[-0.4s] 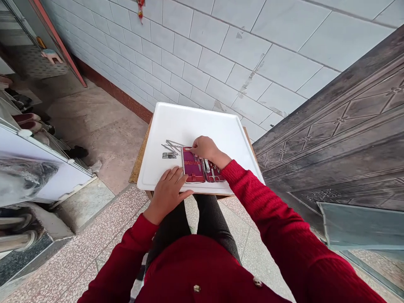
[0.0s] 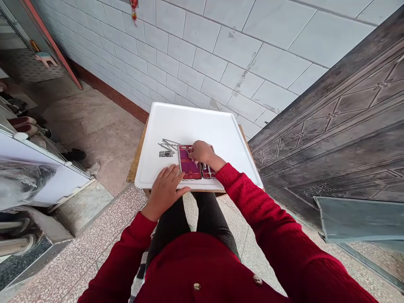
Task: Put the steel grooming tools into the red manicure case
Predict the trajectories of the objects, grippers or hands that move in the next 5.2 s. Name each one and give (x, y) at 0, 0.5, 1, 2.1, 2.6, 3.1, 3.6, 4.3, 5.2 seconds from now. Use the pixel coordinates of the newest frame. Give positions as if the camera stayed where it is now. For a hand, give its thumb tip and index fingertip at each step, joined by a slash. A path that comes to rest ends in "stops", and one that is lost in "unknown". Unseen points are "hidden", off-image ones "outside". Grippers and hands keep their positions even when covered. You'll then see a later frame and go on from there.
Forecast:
red manicure case: (196, 163) (196, 163) (196, 163) (196, 163) (196, 163) (196, 163) (196, 163) (201, 162) (204, 160)
thin steel grooming tool: (189, 153) (179, 136) (184, 145) (174, 143) (174, 143) hidden hidden hidden hidden
flat steel grooming tool: hidden hidden hidden hidden (190, 150) (175, 139) (179, 141) (175, 139) (175, 139)
left hand: (189, 187)/(185, 174) (188, 187)/(185, 174) (188, 187)/(185, 174) (189, 187)/(185, 174) (189, 188)/(184, 174) (189, 189)/(184, 175) (187, 188)/(184, 174) (187, 185)/(184, 172) (188, 176)/(187, 172)
right hand: (192, 157)/(192, 162) (182, 137)/(179, 139) (192, 147)/(192, 152) unknown

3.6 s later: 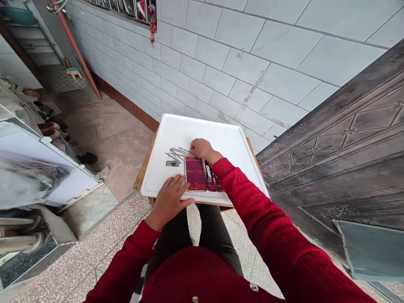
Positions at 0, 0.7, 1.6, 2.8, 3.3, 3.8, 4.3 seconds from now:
steel cuticle nipper: hidden hidden (211, 157) (221, 152) stops
slim steel tweezers: hidden hidden hidden (221, 163) (228, 152) stops
left hand: (193, 198)/(190, 184) (192, 196)/(190, 182) (194, 186)/(192, 182) stops
right hand: (193, 152)/(192, 152) (199, 146)/(197, 147) (214, 158)/(214, 157) (219, 155)/(224, 158) (231, 148)/(235, 150) (228, 148)/(227, 150) (207, 173)/(211, 173)

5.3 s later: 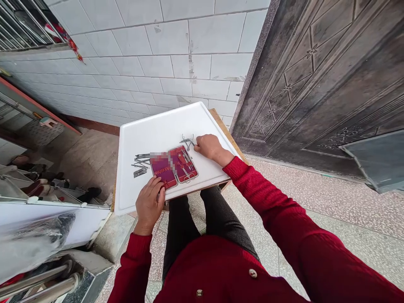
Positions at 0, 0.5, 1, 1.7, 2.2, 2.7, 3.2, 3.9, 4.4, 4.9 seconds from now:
small steel scissors: (187, 167) (187, 172) (190, 180) (195, 144) (196, 146) stops
slim steel grooming tool: hidden hidden (188, 156) (188, 156) (187, 155) (188, 139) hidden hidden hidden hidden
right hand: (195, 147)/(198, 147) (191, 172)/(191, 174) (197, 181)/(198, 182) (197, 147)/(196, 148) (183, 151)/(186, 154) (191, 136)/(191, 139) (187, 154)/(189, 157) (185, 161)/(185, 162) (181, 155)/(183, 156) (181, 156)/(182, 159)

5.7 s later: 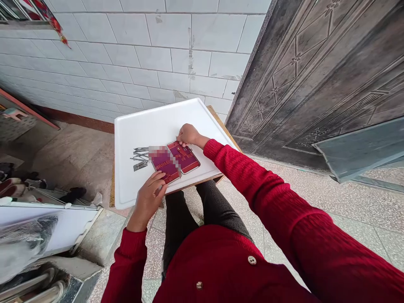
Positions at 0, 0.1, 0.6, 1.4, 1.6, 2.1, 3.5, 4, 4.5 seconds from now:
small steel grooming tool: (179, 141) (179, 139) (188, 136) hidden hidden hidden hidden hidden hidden
thin steel pick: hidden hidden hidden hidden hidden hidden hidden (139, 159) (152, 162)
right hand: (177, 142)/(179, 142) (179, 138)/(181, 139) (189, 134)/(189, 136) (193, 160)/(193, 163) (194, 161)/(194, 164) (194, 162)/(194, 165) (143, 161)/(143, 163) (143, 160)/(145, 162) (150, 164)/(146, 156)

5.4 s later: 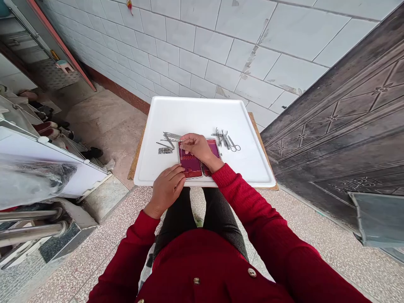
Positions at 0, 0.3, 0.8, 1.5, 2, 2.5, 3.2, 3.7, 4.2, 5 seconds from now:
thin steel pick: hidden hidden hidden (163, 144) (163, 144) (163, 144) (163, 144) (163, 144) (161, 144) (183, 145)
right hand: (179, 146)/(180, 142) (180, 146)/(180, 140) (179, 145)/(180, 139) (180, 142)/(180, 139) (181, 143)/(177, 141) (184, 144)/(177, 144) (183, 149)/(179, 150) (170, 144)/(169, 147) (166, 145)/(164, 146) (180, 145)/(177, 133)

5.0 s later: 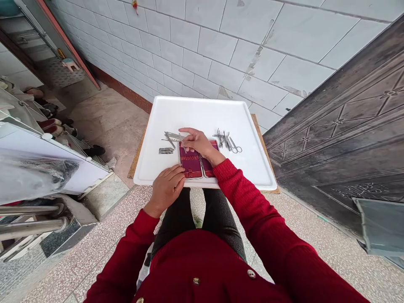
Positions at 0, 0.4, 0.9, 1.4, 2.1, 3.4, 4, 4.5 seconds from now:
thin steel pick: (184, 145) (183, 148) (183, 149) (182, 150) (183, 154) hidden hidden hidden
right hand: (181, 146)/(178, 133) (181, 145)/(179, 136) (182, 146)/(178, 138) (184, 144)/(179, 143) (182, 143)/(179, 145) (175, 139)/(173, 142) stops

